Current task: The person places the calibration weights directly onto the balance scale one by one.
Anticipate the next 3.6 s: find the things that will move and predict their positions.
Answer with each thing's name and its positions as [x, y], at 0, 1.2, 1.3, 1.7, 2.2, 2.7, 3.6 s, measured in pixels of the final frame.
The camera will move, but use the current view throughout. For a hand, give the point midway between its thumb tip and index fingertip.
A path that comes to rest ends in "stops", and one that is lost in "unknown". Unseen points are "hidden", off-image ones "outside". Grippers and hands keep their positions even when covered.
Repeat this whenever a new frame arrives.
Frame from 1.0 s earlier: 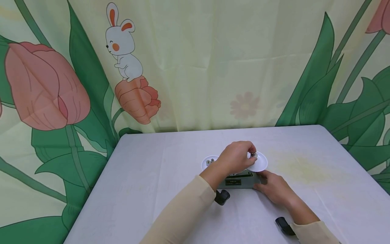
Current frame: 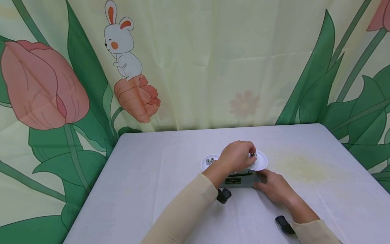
left hand: [257, 156] [257, 155] [257, 155] [256, 155] [257, 155] [257, 155] [220, 148]

